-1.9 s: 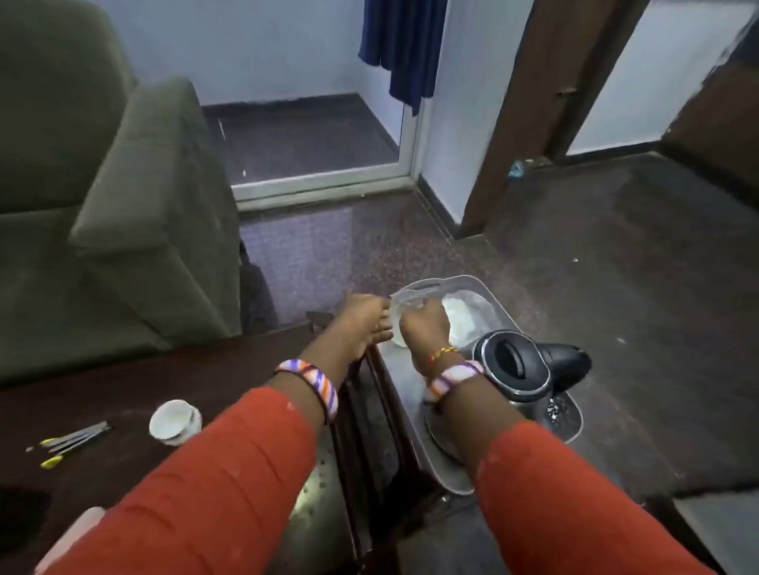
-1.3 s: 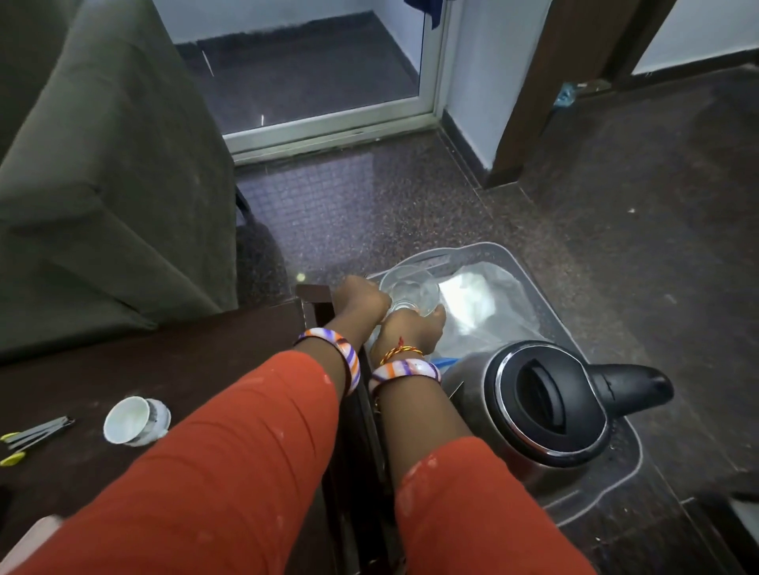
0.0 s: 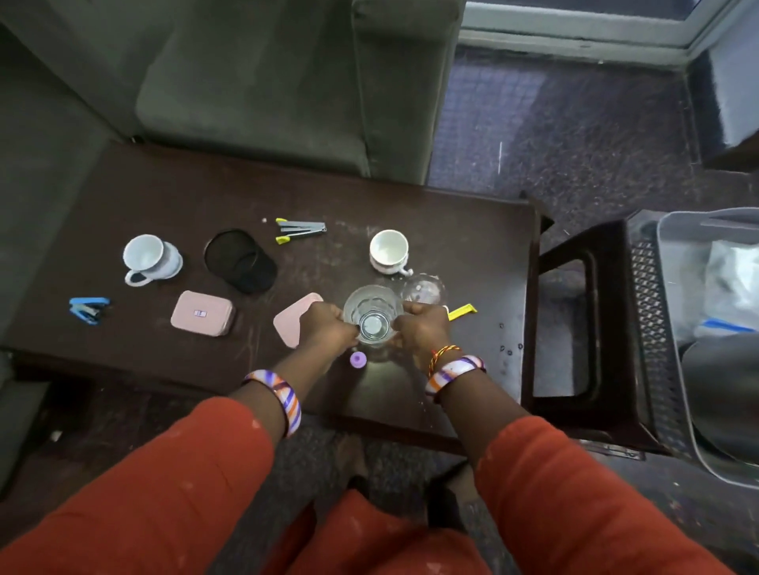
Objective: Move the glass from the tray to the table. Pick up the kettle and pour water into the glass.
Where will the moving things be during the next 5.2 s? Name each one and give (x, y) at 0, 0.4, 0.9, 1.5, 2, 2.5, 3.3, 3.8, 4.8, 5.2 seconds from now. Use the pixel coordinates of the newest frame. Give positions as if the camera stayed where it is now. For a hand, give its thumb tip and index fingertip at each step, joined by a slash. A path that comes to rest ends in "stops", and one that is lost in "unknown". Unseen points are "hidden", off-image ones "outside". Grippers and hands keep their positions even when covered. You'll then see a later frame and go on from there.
steel kettle with black lid: (723, 397) (723, 397) (723, 397) (723, 397) (731, 378) (745, 354) (487, 302) (473, 351) (462, 344) (473, 338)
left hand: (359, 336)/(353, 330) (355, 345)/(357, 337) (514, 310)/(542, 294) outside outside outside (374, 350)/(351, 294) (369, 347)/(361, 300) (366, 339)/(350, 291) (372, 342)/(351, 291)
right hand: (395, 325)/(392, 307) (394, 335)/(386, 314) (518, 300)/(498, 305) outside outside outside (536, 313)/(593, 283) (457, 331)/(478, 312) (398, 320)/(412, 292) (404, 317)/(415, 290)

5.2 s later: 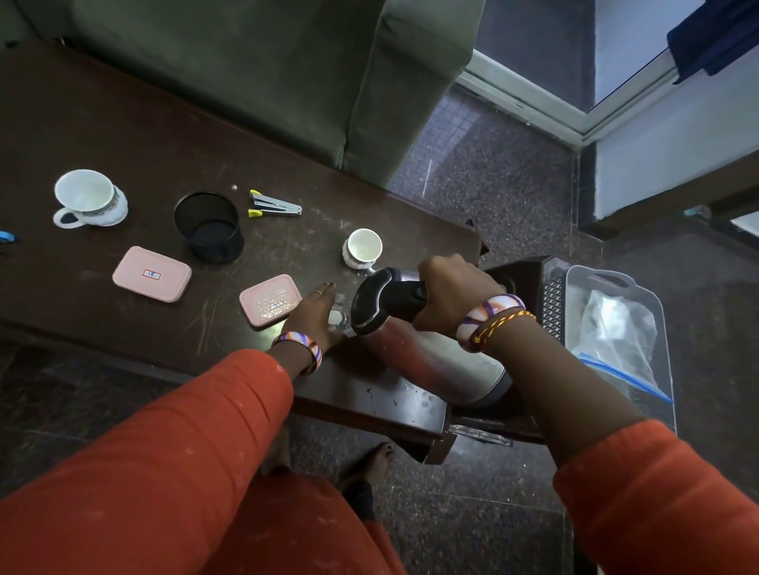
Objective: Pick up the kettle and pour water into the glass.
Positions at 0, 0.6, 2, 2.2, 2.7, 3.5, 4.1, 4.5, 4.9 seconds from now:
steel kettle with black lid: (427, 338) (431, 341) (433, 339) (434, 340) (438, 335) (608, 354) (638, 402) (618, 399) (622, 406)
left hand: (349, 331)/(331, 280) (347, 330)/(331, 281) (349, 331)/(331, 281) (347, 332)/(329, 282) (338, 322)/(327, 279) (598, 328)/(620, 290) (669, 414)/(680, 384) (652, 419)/(658, 389) (663, 403)/(665, 374)
right hand: (410, 315)/(423, 294) (412, 317)/(423, 294) (409, 310)/(417, 284) (411, 311)/(421, 286) (454, 327)/(472, 300) (735, 409)/(745, 383) outside (739, 451)/(731, 419) outside

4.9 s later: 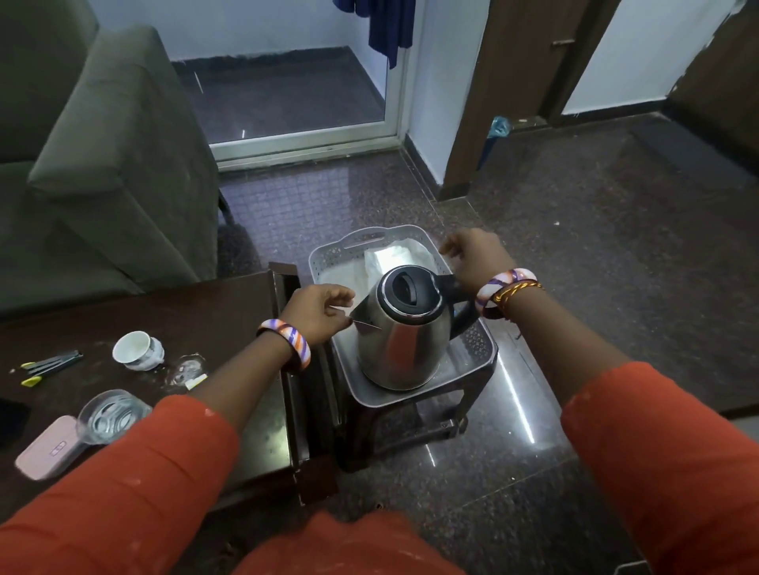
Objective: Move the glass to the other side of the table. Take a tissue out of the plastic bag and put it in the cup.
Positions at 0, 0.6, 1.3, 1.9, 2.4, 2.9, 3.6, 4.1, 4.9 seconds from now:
clear drinking glass: (115, 417) (115, 417) (108, 411) (36, 387) (20, 399) (18, 406) stops
clear zip bag with blue seal: (391, 257) (391, 257) (391, 257) (391, 257) (391, 257) (391, 257) (391, 257) (391, 257) (302, 251)
white tissue: (390, 257) (390, 257) (390, 257) (390, 257) (390, 257) (390, 257) (390, 257) (390, 257) (291, 249)
left hand: (348, 318)/(350, 292) (90, 396)/(89, 388) (66, 411)/(77, 427) outside/(2, 414) outside outside/(10, 410) (288, 270)/(288, 267) (370, 266)/(379, 273) (255, 240)/(252, 227)
right hand: (458, 262)/(441, 249) (189, 350)/(179, 350) (131, 397)/(131, 398) (59, 371)/(61, 375) (45, 387)/(50, 390) (22, 391)/(40, 396) (298, 270)/(297, 257) (341, 304)/(363, 303) (330, 260)/(300, 264)

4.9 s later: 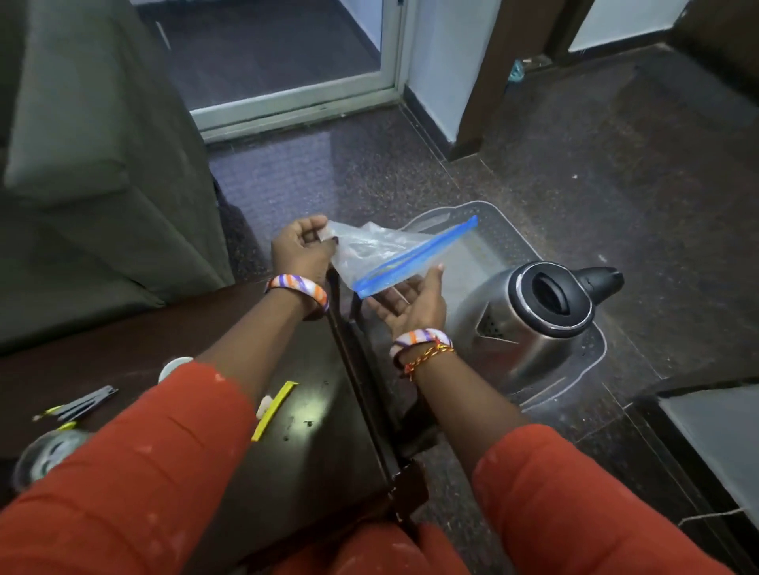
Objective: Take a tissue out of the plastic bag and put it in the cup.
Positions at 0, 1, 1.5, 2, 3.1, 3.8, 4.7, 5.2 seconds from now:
clear zip bag with blue seal: (391, 253) outside hidden outside outside outside outside outside
white tissue: (362, 247) outside outside outside outside outside outside outside
left hand: (330, 243)/(320, 226) outside unknown
right hand: (434, 263)/(400, 271) outside outside unknown

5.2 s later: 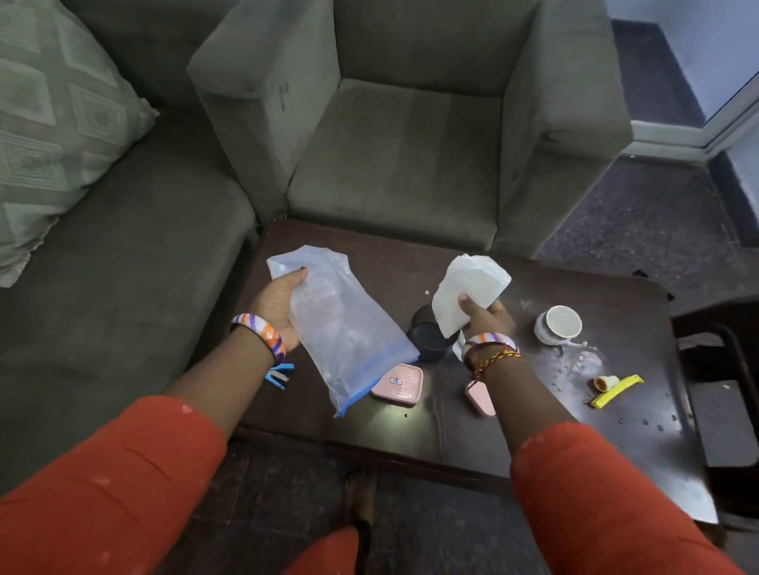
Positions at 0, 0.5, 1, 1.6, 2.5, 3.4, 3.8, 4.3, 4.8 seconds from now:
clear zip bag with blue seal: (338, 326) (350, 326) (375, 337) (491, 377) (689, 454) outside outside outside outside
white tissue: (470, 290) (442, 315) (437, 320) stops
left hand: (314, 271)/(323, 268) (334, 269)/(341, 269) (336, 290)/(348, 293) (438, 358)/(468, 384) (728, 486)/(737, 488) outside outside outside outside
right hand: (452, 297)/(461, 287) (441, 321)/(451, 311) (458, 343)/(467, 317) (548, 377)/(554, 390) outside outside outside outside outside

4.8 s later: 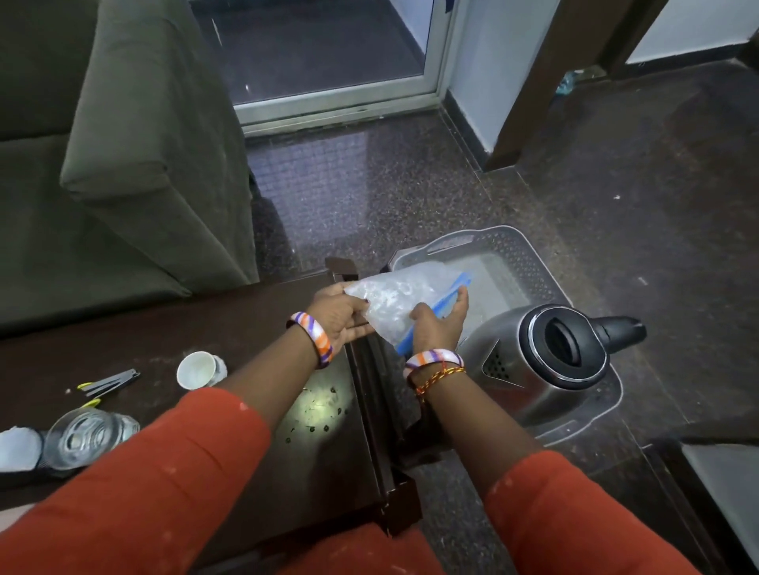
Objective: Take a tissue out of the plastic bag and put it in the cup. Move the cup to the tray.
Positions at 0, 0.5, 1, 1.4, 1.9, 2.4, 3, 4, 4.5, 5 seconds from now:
clear zip bag with blue seal: (409, 302) (331, 333) (300, 340) (299, 334) stops
white patterned mug: outside outside outside outside outside outside outside (137, 320) (406, 252) hidden
small white cup: (200, 371) (200, 371) (200, 371) (200, 371) (200, 371) (200, 371) (200, 371) (196, 363) (449, 262) (466, 265)
left hand: (370, 307)/(373, 290) (316, 357)/(315, 340) (287, 384)/(279, 361) (281, 390)/(276, 356) (132, 518)/(154, 490) outside outside (140, 342)/(110, 313) (416, 274)/(392, 234) (437, 261)/(436, 252)
right hand: (417, 310)/(458, 286) (353, 336)/(361, 313) (325, 341)/(324, 324) (296, 366)/(296, 336) (169, 512)/(164, 493) outside (20, 559)/outside (178, 375)/(181, 341) (430, 258)/(440, 243) (453, 266)/(479, 252)

